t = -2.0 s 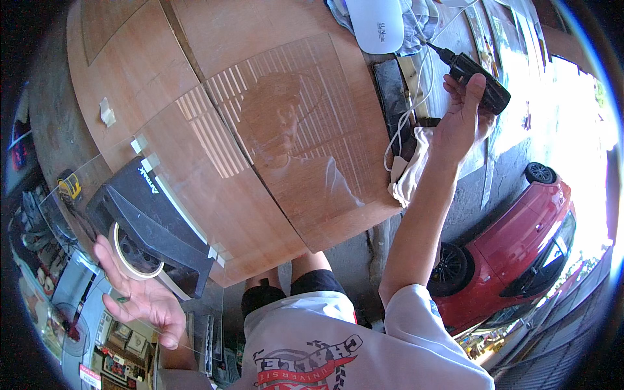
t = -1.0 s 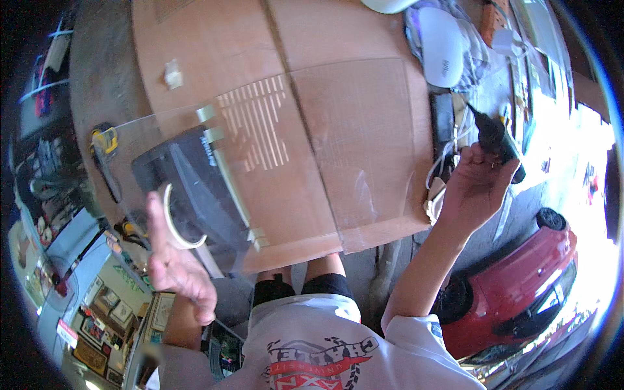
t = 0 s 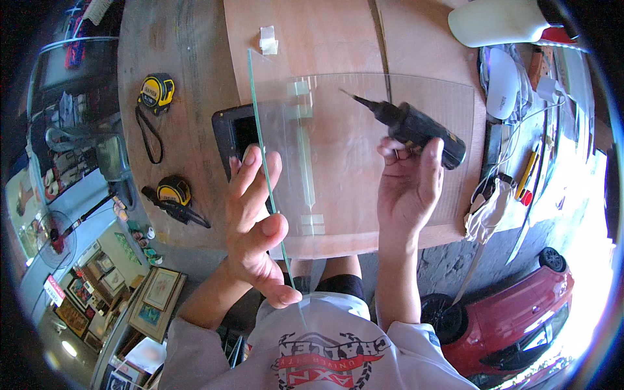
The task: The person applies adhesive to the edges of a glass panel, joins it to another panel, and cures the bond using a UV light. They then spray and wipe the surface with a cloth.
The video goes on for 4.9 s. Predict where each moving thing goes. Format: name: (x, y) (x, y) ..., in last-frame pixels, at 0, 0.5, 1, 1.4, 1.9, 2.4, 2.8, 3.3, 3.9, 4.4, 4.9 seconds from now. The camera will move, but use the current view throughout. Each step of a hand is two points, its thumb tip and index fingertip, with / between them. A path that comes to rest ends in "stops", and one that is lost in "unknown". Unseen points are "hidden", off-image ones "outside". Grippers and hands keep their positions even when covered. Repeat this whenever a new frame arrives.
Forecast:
black glue bottle: (423, 134) (374, 113) (369, 109) (369, 108) (369, 102) (370, 101) (369, 101) (369, 101) (369, 103) (369, 105) (370, 108)
left hand: (293, 304)/(279, 220) (292, 310)/(273, 231) (291, 311)/(275, 236) (292, 313)/(274, 236) (293, 311)/(262, 233) (290, 312)/(266, 236) (285, 317)/(264, 236) (282, 322)/(265, 237) (288, 310)/(257, 235) (290, 315)/(265, 234) unknown
right hand: (439, 146)/(421, 126) (368, 113)/(373, 105) (358, 111)/(369, 100) (348, 112)/(372, 97) (344, 110)/(371, 91) (343, 106)/(370, 92) (343, 106)/(371, 92) (342, 107)/(372, 90) (342, 110)/(371, 94) stops

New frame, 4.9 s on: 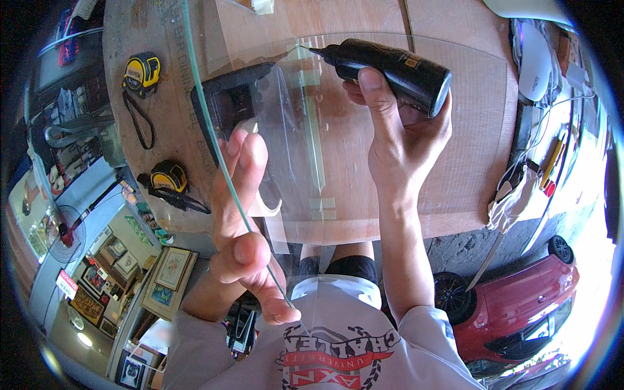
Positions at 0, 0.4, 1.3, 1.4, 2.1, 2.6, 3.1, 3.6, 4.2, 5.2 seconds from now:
black glue bottle: (391, 74) (390, 79) (390, 92) (391, 94) (391, 109) (390, 121) (390, 131) (391, 137) (390, 150) (389, 169)
right hand: (356, 79)/(395, 63) (356, 85)/(393, 69) (360, 99)/(394, 78) (362, 101)/(393, 80) (360, 116)/(393, 92) (361, 128)/(394, 103) (360, 141)/(393, 113) (360, 146)/(395, 119) (362, 161)/(396, 130) (363, 179)/(394, 150)

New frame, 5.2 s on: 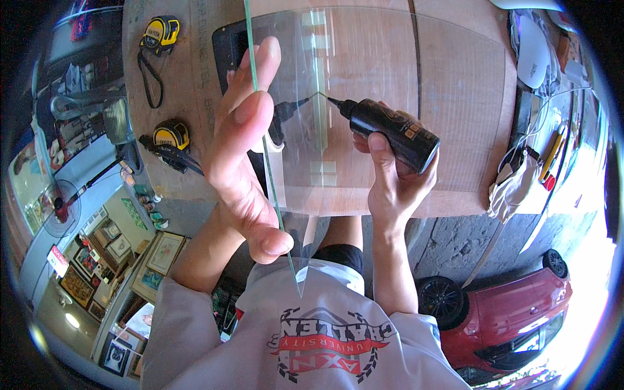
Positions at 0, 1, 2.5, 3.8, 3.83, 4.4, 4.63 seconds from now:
black glue bottle: (392, 134) (390, 158) (386, 193) (382, 223) (382, 219) (381, 230) (434, 257)
left hand: (284, 260)/(234, 85) (286, 260)/(231, 78) (260, 259)/(196, 82) unknown
right hand: (366, 139)/(397, 118) (366, 162)/(398, 141) (360, 198)/(392, 175) (358, 229)/(387, 206) (358, 228)/(387, 206) (362, 239)/(389, 216) (448, 275)/(456, 240)

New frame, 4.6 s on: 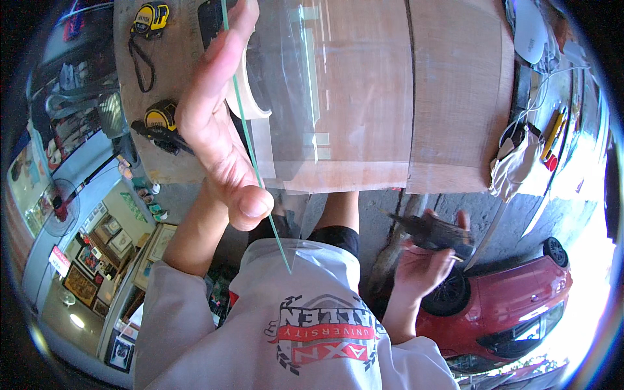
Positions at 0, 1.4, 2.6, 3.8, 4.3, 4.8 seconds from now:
black glue bottle: (436, 235) (578, 104) (580, 92) stops
white UV lamp: (528, 29) (528, 29) (528, 29) (542, 37) (535, 30) outside
left hand: (252, 216)/(184, 36) (241, 213)/(194, 81) (328, 260)/(362, 131) (364, 262)/(389, 114) (317, 260)/(374, 148) (280, 259)/(322, 138)
right hand: (451, 254)/(458, 218) (572, 95)/(583, 108) (555, 82)/(562, 79) (539, 47)/(560, 47) (544, 45)/(563, 38) (453, 10)/outside

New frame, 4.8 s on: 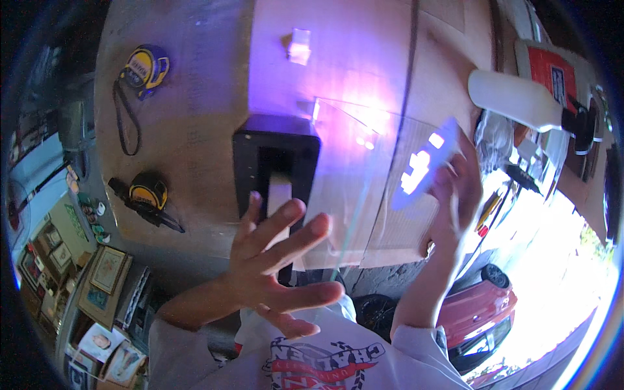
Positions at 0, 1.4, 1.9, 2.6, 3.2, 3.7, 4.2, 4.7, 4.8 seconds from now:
white UV lamp: (426, 164) (361, 130) (363, 115) (361, 122) (361, 123) (360, 117) (349, 103) (345, 100) (344, 101)
left hand: (308, 345)/(344, 292) (314, 303)/(327, 221) (334, 278)/(345, 218) (332, 281)/(336, 204) (334, 285)/(340, 199) (330, 286)/(337, 202) (314, 297)/(319, 194) (313, 297)/(318, 204) (312, 305)/(311, 197)
right hand: (437, 167)/(454, 129) (373, 115)/(373, 94) (381, 96)/(373, 85) (374, 96)/(370, 81) (374, 97)/(372, 80) (371, 101)/(365, 86) (355, 97)/(363, 81) stops

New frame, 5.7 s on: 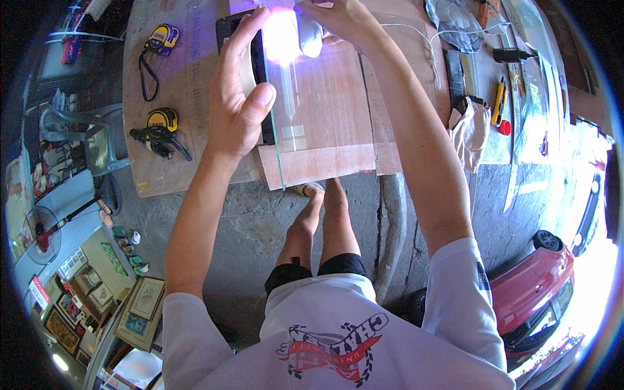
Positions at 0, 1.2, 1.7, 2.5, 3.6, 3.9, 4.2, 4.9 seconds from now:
white UV lamp: (309, 29) (308, 55) (313, 108) (322, 136) (331, 135) stops
left hand: (267, 88)/(253, 12) (270, 89)/(258, 11) (271, 88)/(260, 13) (289, 83)/(268, 11) (298, 91)/(272, 2) (298, 95)/(269, 2) (295, 96)/(270, 2) unknown
right hand: (298, 6)/(311, 8) (294, 42)/(313, 31) (308, 100)/(315, 75) (321, 132)/(324, 106) (328, 124)/(329, 101) stops

